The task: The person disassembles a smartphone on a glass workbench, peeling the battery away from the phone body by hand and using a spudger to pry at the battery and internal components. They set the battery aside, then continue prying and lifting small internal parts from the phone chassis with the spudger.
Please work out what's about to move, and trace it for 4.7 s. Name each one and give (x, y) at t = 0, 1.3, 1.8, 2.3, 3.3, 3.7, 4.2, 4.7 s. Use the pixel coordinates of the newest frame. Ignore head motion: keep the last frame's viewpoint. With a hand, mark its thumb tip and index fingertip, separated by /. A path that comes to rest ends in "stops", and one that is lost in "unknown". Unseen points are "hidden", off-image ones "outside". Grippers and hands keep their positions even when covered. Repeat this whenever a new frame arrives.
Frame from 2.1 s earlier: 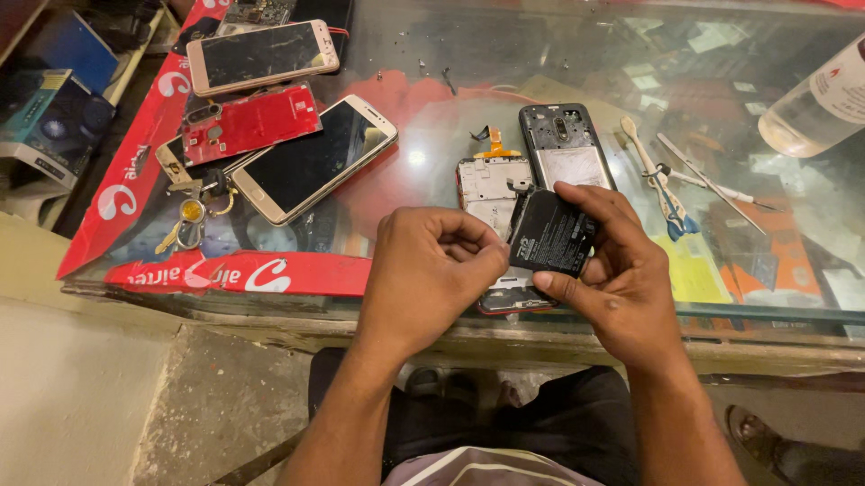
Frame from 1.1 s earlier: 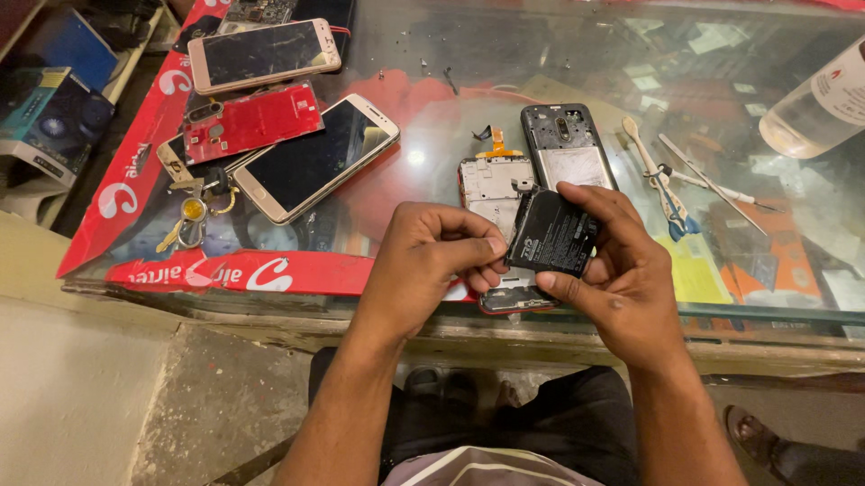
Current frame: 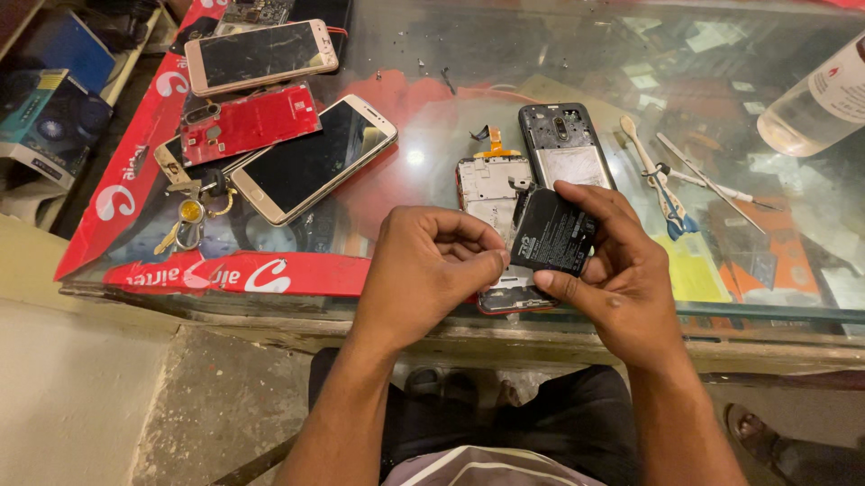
black phone battery: (553, 234) (559, 202) (545, 206) (541, 180) (482, 182) (494, 157) (457, 159) (501, 186)
left hand: (496, 260)/(497, 258) (504, 218)/(508, 220) (504, 199)/(497, 207) (497, 173)/(502, 186) (436, 173)/(439, 184) (443, 151)/(455, 159) (412, 159)/(432, 167) (453, 184)/(465, 190)
right hand: (530, 286)/(556, 191) (539, 251)/(564, 158) (523, 256)/(550, 163) (527, 229)/(553, 136) (466, 231)/(491, 133) (479, 211)/(501, 111) (443, 220)/(465, 119) (488, 231)/(507, 148)

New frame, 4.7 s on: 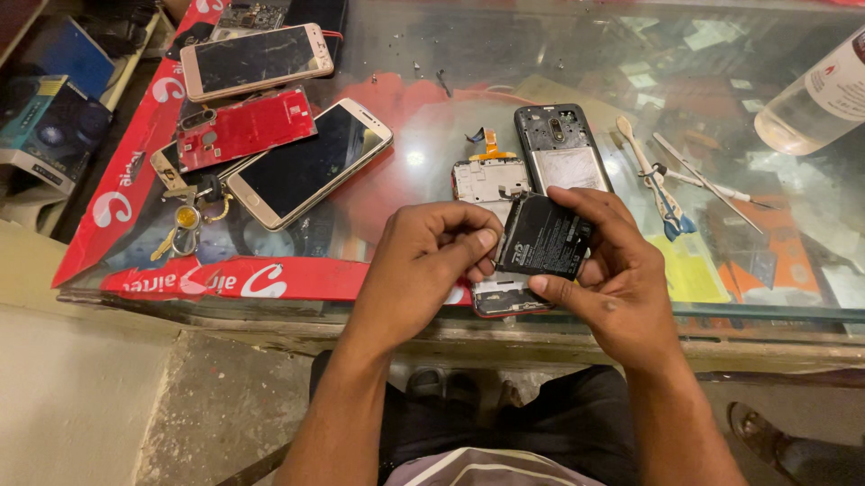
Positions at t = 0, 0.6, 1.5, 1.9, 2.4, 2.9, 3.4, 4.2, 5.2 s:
black phone battery: (543, 238) (529, 254) (504, 240) (510, 284) (468, 271) (479, 286) (466, 288) (478, 319) (483, 261)
left hand: (488, 235)/(501, 240) (479, 261)/(480, 243) (463, 228)/(472, 228) (422, 267)/(431, 215) (410, 256)/(410, 239) (411, 270)/(420, 250) (417, 280)/(409, 254) (413, 267)/(353, 217) (389, 296)/(373, 225)
right hand: (529, 288)/(551, 195) (516, 304)/(538, 207) (491, 297)/(513, 197) (492, 372)/(527, 207) (443, 349)/(468, 185) (432, 379)/(464, 201) (419, 378)/(442, 212) (430, 423)/(452, 222) (416, 374)/(482, 154)

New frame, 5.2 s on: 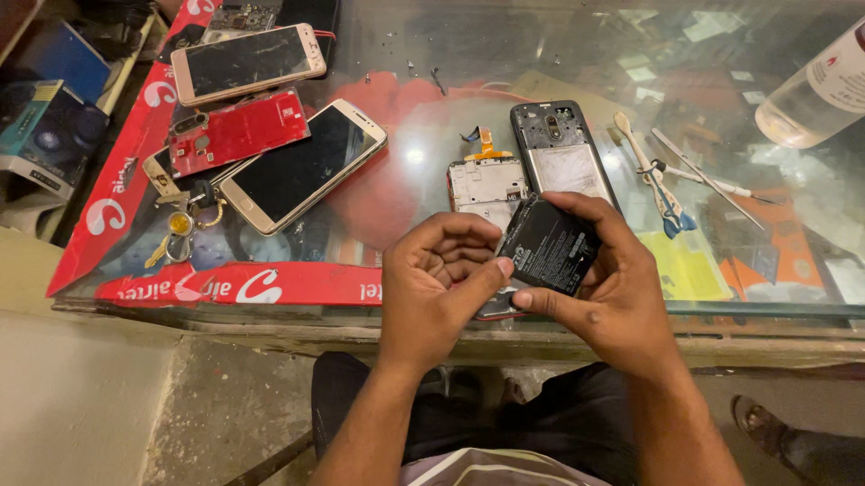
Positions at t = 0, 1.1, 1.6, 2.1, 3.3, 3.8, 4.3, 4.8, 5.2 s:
black phone battery: (547, 247) (516, 240) (522, 237) (523, 238) (523, 226) (522, 228) (528, 238) (536, 249) (507, 250)
left hand: (505, 263)/(495, 232) (516, 205)/(521, 202) (518, 205)/(516, 181) (519, 212)/(525, 187) (519, 225)/(558, 184) (520, 219)/(531, 179) (529, 230)/(537, 201) (533, 253)/(520, 204) (493, 228)/(486, 190)
right hand: (517, 298)/(545, 198) (526, 264)/(547, 218) (527, 259)/(548, 211) (528, 262)/(548, 214) (531, 260)/(553, 196) (532, 260)/(556, 195) (536, 267)/(560, 205) (571, 250)/(568, 215) (622, 258)/(589, 238)

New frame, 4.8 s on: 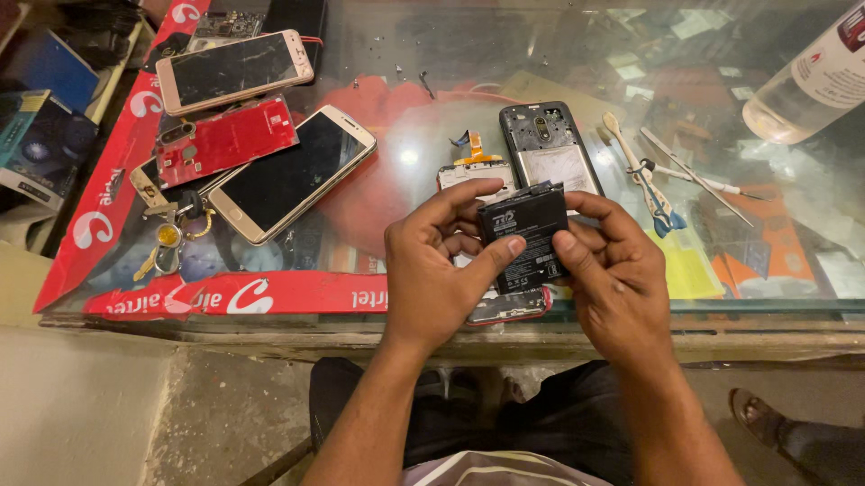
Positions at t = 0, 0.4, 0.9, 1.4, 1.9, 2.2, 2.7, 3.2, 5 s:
black phone battery: (524, 239) (492, 241) (477, 229) (475, 234) (478, 241) (478, 246) (470, 248) (475, 251) (468, 243)
thin metal spudger: (696, 178) (696, 178) (680, 189) (612, 212) (520, 225) (515, 236) (499, 273) (506, 235) hidden
left hand: (521, 242)/(504, 187) (475, 216)/(467, 174) (480, 213)/(460, 164) (490, 222)/(467, 163) (476, 219)/(473, 182) (475, 223)/(480, 184) (450, 211)/(462, 183) (447, 216)/(466, 194) (487, 249)/(459, 186)
right hand: (563, 238)/(559, 200) (621, 246)/(583, 226) (690, 213)/(705, 196) (620, 263)/(623, 233) (540, 246)/(535, 225) (533, 262)/(527, 237) (527, 276)/(514, 253) (538, 274)/(520, 241) (510, 483)/(490, 422)

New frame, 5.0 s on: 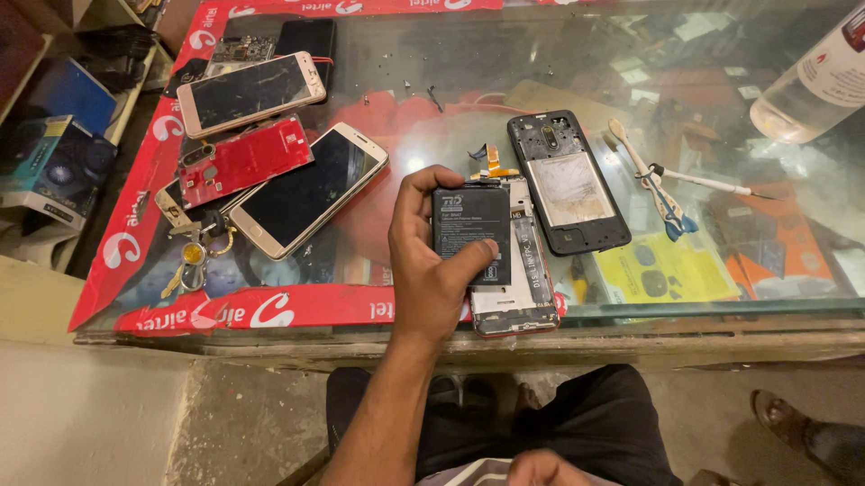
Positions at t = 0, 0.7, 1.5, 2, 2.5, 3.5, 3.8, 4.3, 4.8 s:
black phone battery: (472, 236) (485, 237) (485, 242) (474, 238) (474, 235) (481, 253) stops
thin metal spudger: hidden (530, 221) (525, 218) (509, 215) (522, 201) (517, 230) (518, 247) (506, 286) (514, 276)
left hand: (492, 243)/(461, 177) (474, 217)/(475, 173) (472, 223)/(478, 180) (457, 219)/(461, 181) (455, 207)/(459, 165) (453, 206)/(474, 195) stops
right hand: outside/(502, 428) (542, 237)/(528, 205) (493, 301)/(535, 208) (478, 301)/(527, 221) (549, 241)/(526, 197) (551, 277)/(532, 234) (546, 285)/(535, 257) (544, 304)/(524, 275) (549, 307)/(531, 276)

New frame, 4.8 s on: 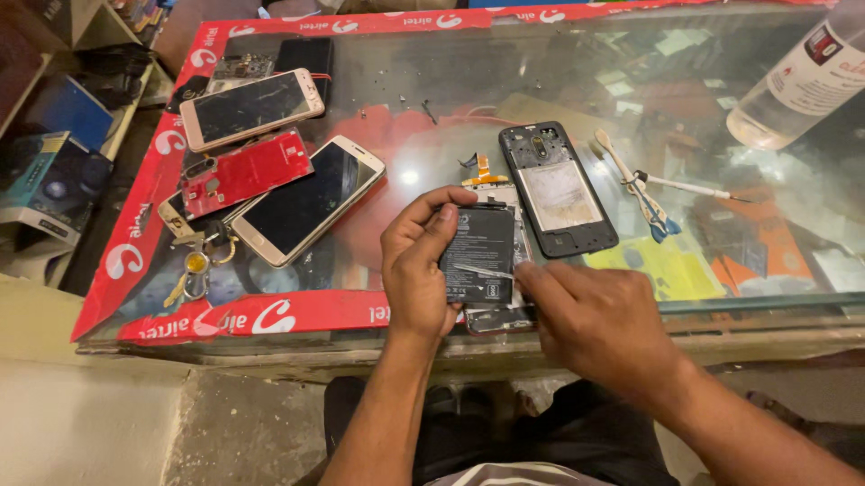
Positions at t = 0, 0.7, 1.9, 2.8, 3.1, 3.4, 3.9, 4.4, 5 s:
thin metal spudger: (508, 275) (506, 291) (508, 258) (499, 269) (503, 240) (504, 262) (508, 242) (510, 235) (502, 287)
right hand: (543, 305)/(525, 275) (529, 309)/(521, 285) (524, 280)/(517, 261) (511, 286)/(510, 271) (516, 258)/(516, 246) (518, 281)/(515, 263) (522, 270)/(519, 245) (525, 264)/(522, 239) (544, 319)/(520, 277)

